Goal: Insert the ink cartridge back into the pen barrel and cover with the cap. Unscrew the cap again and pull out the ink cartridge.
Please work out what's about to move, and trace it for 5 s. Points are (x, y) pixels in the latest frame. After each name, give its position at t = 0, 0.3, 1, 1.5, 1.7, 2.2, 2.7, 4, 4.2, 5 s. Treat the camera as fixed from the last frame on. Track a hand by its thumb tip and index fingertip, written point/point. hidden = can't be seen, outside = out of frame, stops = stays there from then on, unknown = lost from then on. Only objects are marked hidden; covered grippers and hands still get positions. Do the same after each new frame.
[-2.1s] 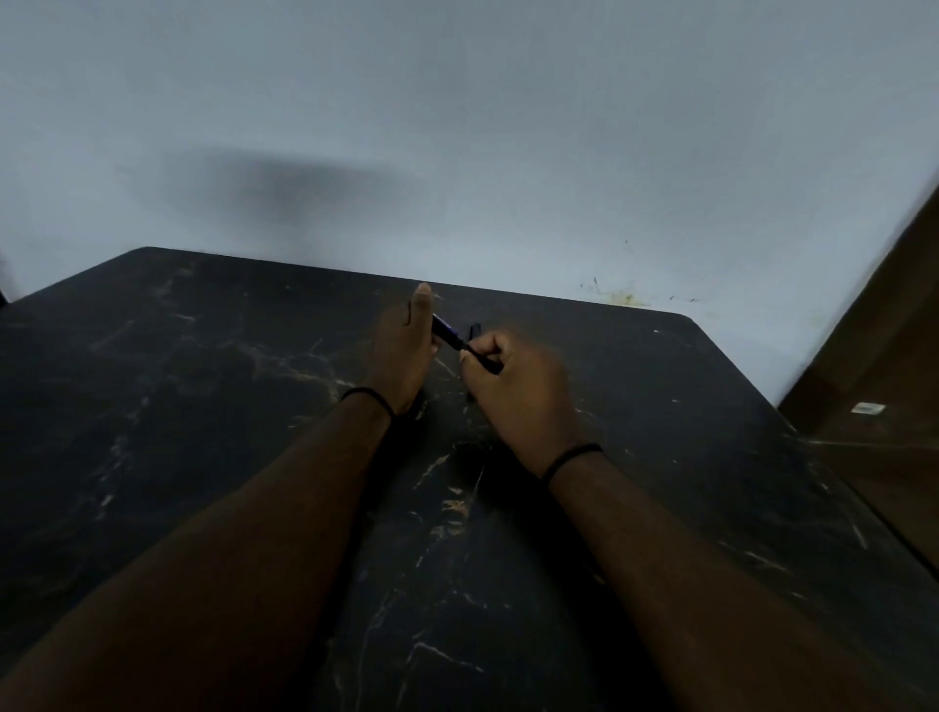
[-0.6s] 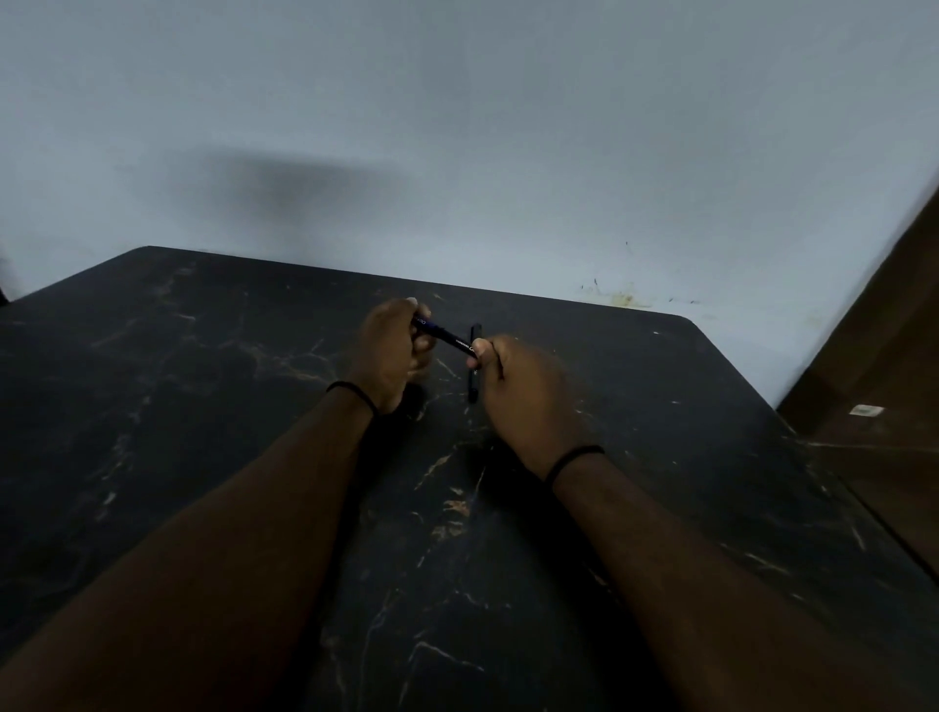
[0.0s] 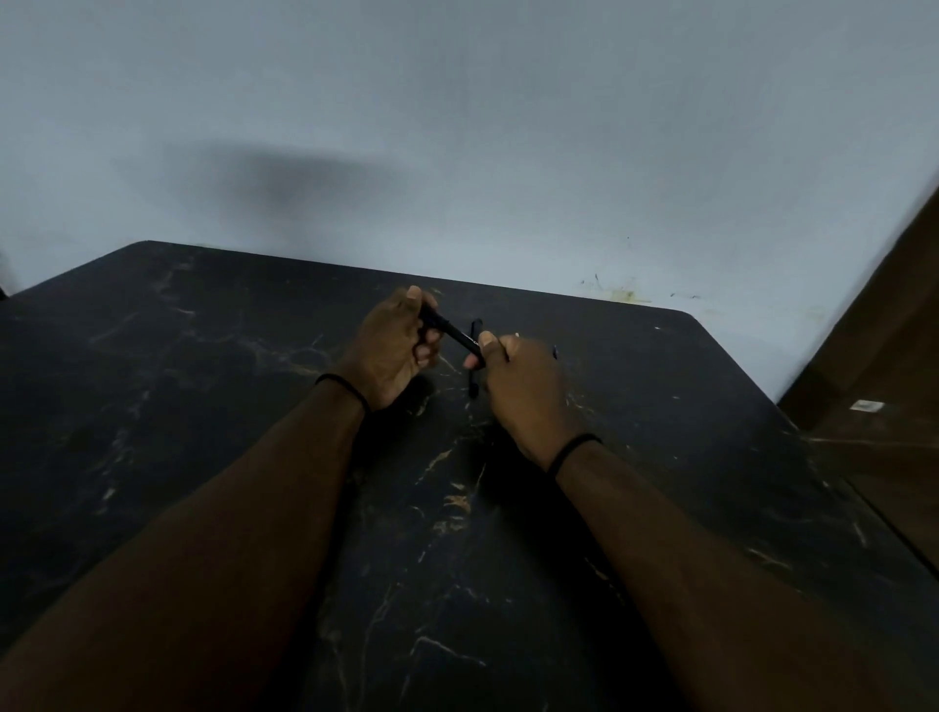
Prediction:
black capped pen: (462, 339) (461, 336) (515, 293) (469, 315) (458, 337) (453, 340) (450, 340) (459, 366) stops
black pen barrel: (474, 366) (474, 366) (474, 366) hidden hidden hidden hidden (450, 290) (449, 287) (542, 290)
black pen cap: (477, 327) (477, 327) (477, 327) hidden hidden hidden hidden (449, 264) (450, 261) (529, 271)
blue ink cartridge: (555, 354) (555, 354) (560, 375) (563, 390) (565, 395) (574, 381) (596, 385) (555, 356) stops
left hand: (416, 290)/(436, 310) (422, 290)/(444, 312) (493, 353)/(466, 358) (418, 324)/(400, 331) (418, 326)/(402, 333) (422, 324)/(405, 343) (427, 321)/(407, 338) (447, 309)/(426, 335) (447, 306)/(429, 333) (472, 280)/(482, 314)
right hand: (485, 329)/(469, 370) (487, 326)/(472, 369) (532, 316)/(528, 328) (487, 320)/(490, 335) (478, 342)/(490, 358) (445, 351)/(478, 352) (447, 343)/(474, 352) (560, 361)/(567, 381) (566, 350)/(567, 374) (520, 309)/(527, 326)

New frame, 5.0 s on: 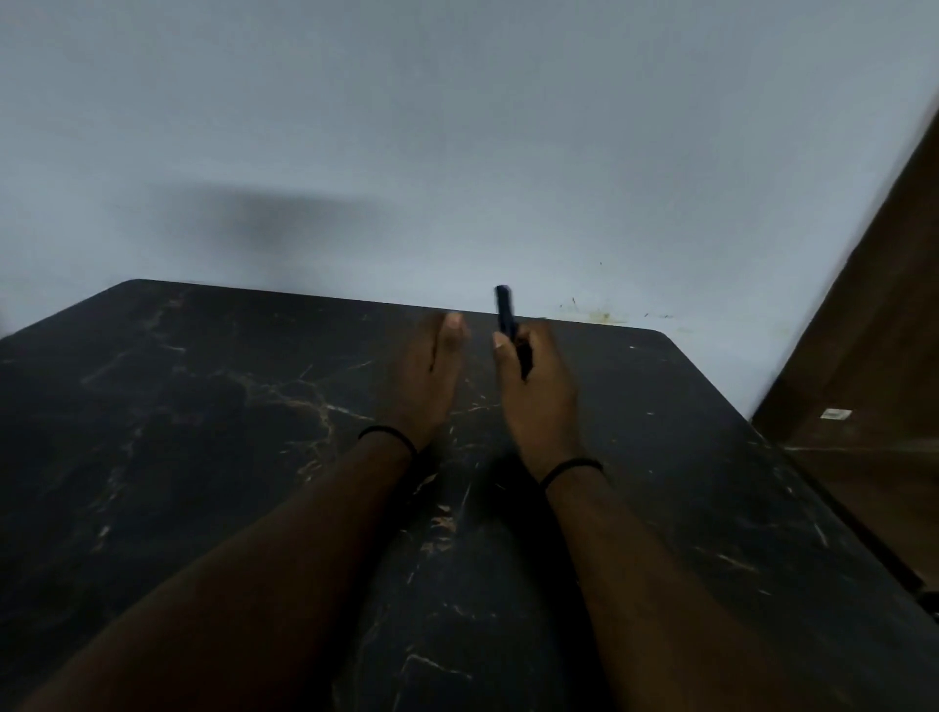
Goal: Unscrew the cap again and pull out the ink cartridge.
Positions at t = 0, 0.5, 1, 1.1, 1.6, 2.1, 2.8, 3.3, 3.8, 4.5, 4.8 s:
black pen barrel: (508, 326) (465, 369) (458, 369) (456, 368) (474, 372) (488, 340) (455, 360) (454, 354) (452, 360) (456, 375) (453, 368)
black pen cap: (503, 302) (446, 358) (439, 357) (435, 356) (376, 366) hidden hidden hidden hidden hidden hidden
black pen grip with blue tip: hidden hidden hidden hidden (453, 356) (478, 318) (444, 323) (434, 321) (428, 326) (434, 335) (434, 335)
left hand: (451, 312)/(462, 342) (424, 311)/(429, 361) (413, 309)/(422, 355) (409, 309)/(420, 355) (355, 337)/(339, 355) (418, 308)/(415, 319) (445, 330)/(466, 330) (439, 328)/(456, 324) (428, 332)/(443, 332) (437, 336)/(451, 336) (435, 336)/(451, 338)
right hand: (496, 337)/(503, 353) (451, 365)/(455, 369) (444, 363)/(462, 395) (441, 361)/(459, 397) (457, 360)/(473, 397) (483, 346)/(484, 348) (452, 354)/(439, 383) (467, 350)/(450, 384) (451, 366)/(447, 375) (464, 354)/(440, 376) (442, 369)/(454, 368)

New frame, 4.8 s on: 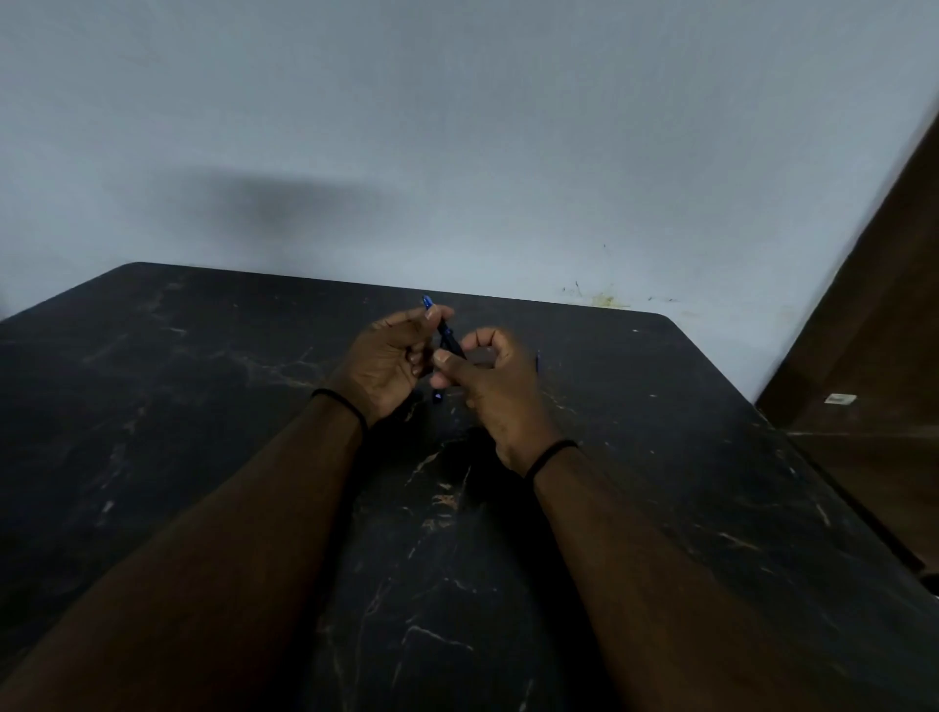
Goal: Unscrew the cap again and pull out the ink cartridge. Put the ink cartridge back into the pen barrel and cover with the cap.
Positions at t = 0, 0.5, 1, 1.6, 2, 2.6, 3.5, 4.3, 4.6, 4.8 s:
black pen barrel: (455, 348) (456, 347) (459, 355) (478, 367) (482, 366) (503, 348) (452, 315) stops
black pen grip with blue tip: (436, 314) (435, 315) (438, 319) (396, 317) (411, 346) (431, 383) stops
blue ink cartridge: hidden hidden hidden (444, 342) (450, 339) (547, 295) (594, 305) (539, 362) stops
left hand: (436, 315)/(453, 318) (438, 318)/(453, 319) (440, 320)/(456, 323) (391, 293)/(401, 315) (409, 342)/(377, 352) (496, 355)/(500, 350) (455, 324)/(432, 351) stops
right hand: (444, 348)/(456, 348) (437, 346)/(454, 344) (442, 357)/(455, 352) (462, 358)/(463, 371) (465, 357)/(472, 372) (534, 312)/(539, 312) (590, 321)/(589, 331) (534, 363)/(541, 380) stops

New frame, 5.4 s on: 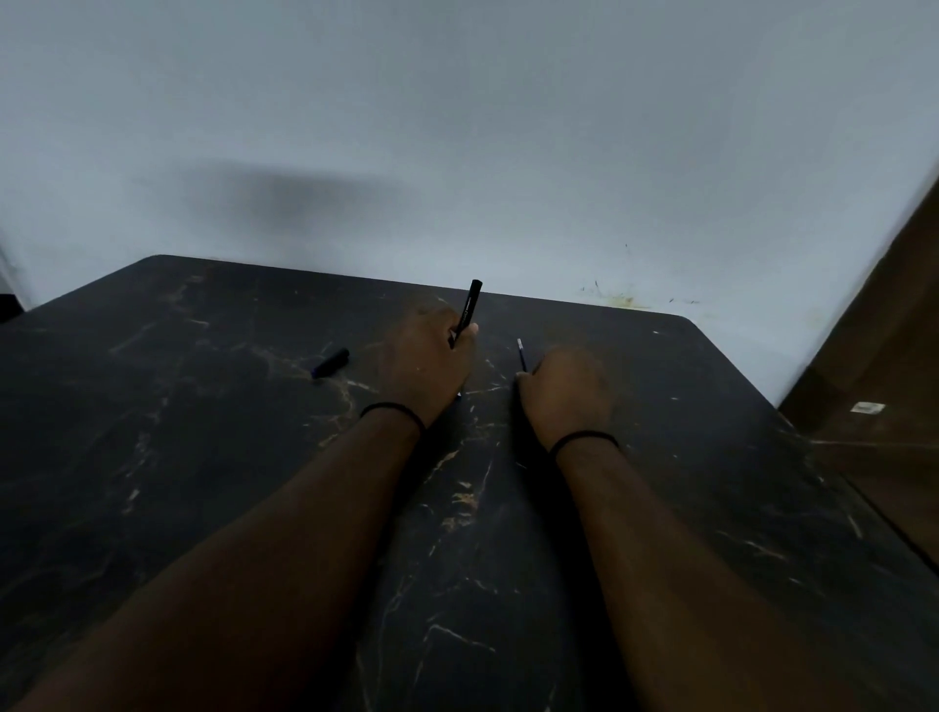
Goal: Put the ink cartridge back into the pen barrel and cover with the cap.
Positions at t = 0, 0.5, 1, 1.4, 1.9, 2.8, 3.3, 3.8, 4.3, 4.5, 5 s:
black pen barrel: (467, 310) (454, 308) (449, 305) (449, 307) (453, 314) (503, 314) (524, 320) (525, 320) (522, 320) (517, 321) (493, 338)
black pen cap: (332, 364) (332, 364) (332, 364) (332, 364) (332, 364) (332, 364) (332, 364) (344, 339) (355, 316) (360, 307) (407, 315)
blue ink cartridge: (522, 360) (511, 315) (494, 287) (522, 307) (515, 305) (535, 280) (560, 280) (534, 275) (527, 278) (519, 280) (466, 295)
left hand: (469, 323)/(447, 350) (458, 320)/(443, 348) (450, 319)/(433, 344) (444, 318)/(435, 337) (446, 316)/(442, 320) (498, 332)/(481, 348) (509, 326)/(484, 344) (388, 334)/(329, 325) (350, 344)/(326, 338) (365, 307)/(364, 306) (392, 300)/(402, 292)
right hand: (526, 365)/(544, 371) (509, 350)/(517, 377) (510, 329)/(493, 304) (520, 308)/(518, 302) (528, 304)/(524, 301) (524, 313)/(522, 304) (531, 313)/(528, 317) (526, 317)/(523, 320) (522, 320)/(519, 326) (516, 321)/(512, 328) (489, 331)/(480, 329)

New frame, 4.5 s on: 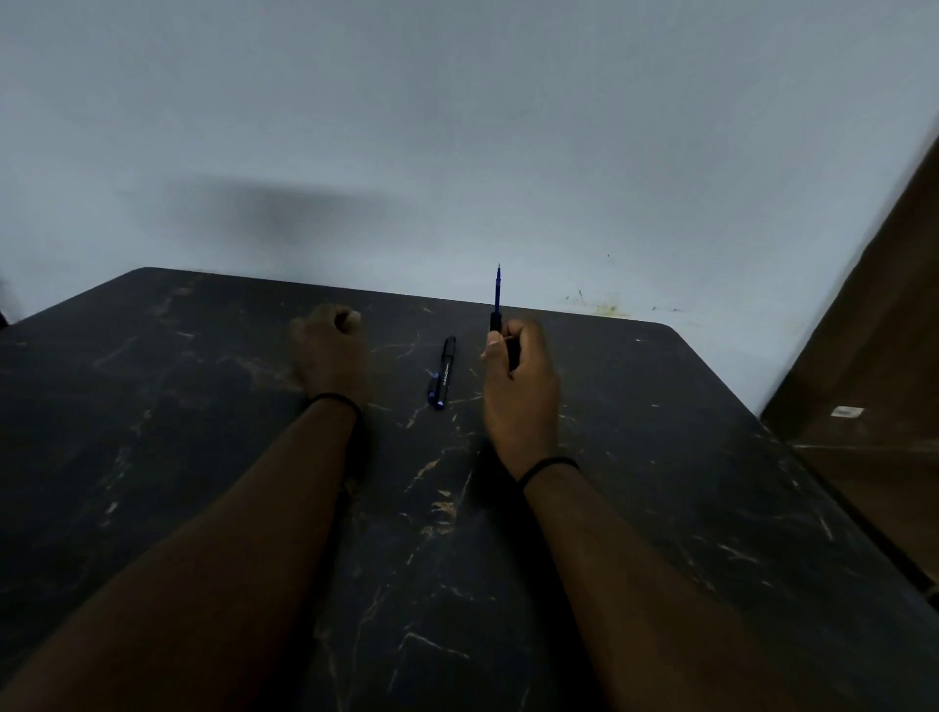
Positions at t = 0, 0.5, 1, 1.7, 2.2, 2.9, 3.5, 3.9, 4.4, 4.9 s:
black pen barrel: (496, 330) (473, 347) (460, 357) (467, 363) (474, 366) (470, 375) (472, 372) (468, 370) (470, 370) (478, 366)
black pen cap: (342, 319) (387, 326) (394, 328) (386, 334) (389, 337) (406, 345) (416, 350) (417, 348) (365, 349) hidden
blue ink cartridge: (497, 291) (446, 306) (429, 325) (428, 334) (434, 339) (436, 358) (433, 353) (432, 349) (430, 344) (438, 337)
left hand: (348, 318)/(348, 317) (376, 311)/(385, 303) (389, 314)/(396, 308) (377, 322)/(395, 326) (394, 299)/(399, 330) (411, 318)/(413, 324) (417, 316)/(425, 336) (417, 313)/(424, 338) (356, 308)/(359, 338) (436, 345)/(411, 365)
right hand: (495, 331)/(491, 338) (469, 340)/(460, 339) (461, 351)/(446, 356) (462, 357)/(454, 375) (469, 359)/(460, 375) (457, 368)/(448, 374) (463, 365)/(456, 383) (463, 364)/(455, 385) (465, 365)/(459, 386) (474, 361)/(467, 382)

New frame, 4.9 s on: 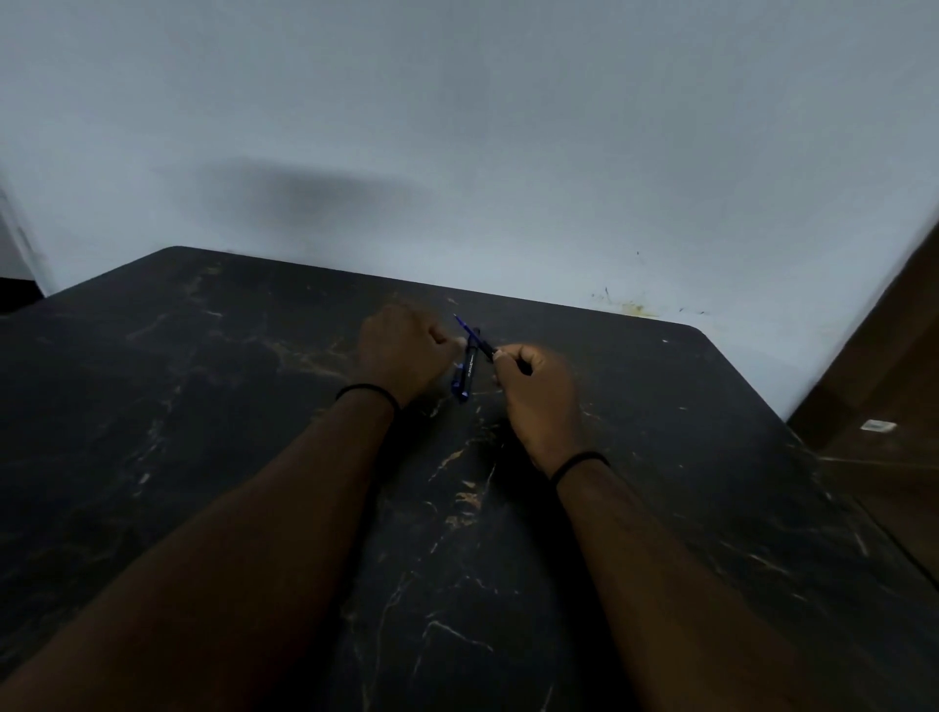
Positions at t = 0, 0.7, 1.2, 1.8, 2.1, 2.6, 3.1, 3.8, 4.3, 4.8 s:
black pen grip with blue tip: (456, 382) (436, 336) (421, 302) (445, 311) (468, 321) stops
left hand: (462, 336)/(436, 355) (456, 360)/(416, 360) (407, 284)/(423, 307) (430, 291)/(441, 312) (457, 305)/(463, 323) (460, 310)/(462, 324) (458, 311)/(463, 323) stops
right hand: (502, 353)/(493, 374) (505, 350)/(494, 364) (495, 354)/(489, 375) (492, 353)/(483, 373) (499, 349)/(488, 365) (497, 346)/(492, 359) (488, 342)/(494, 353) (484, 348)/(494, 353) (491, 349)/(493, 367) (491, 346)/(489, 362)

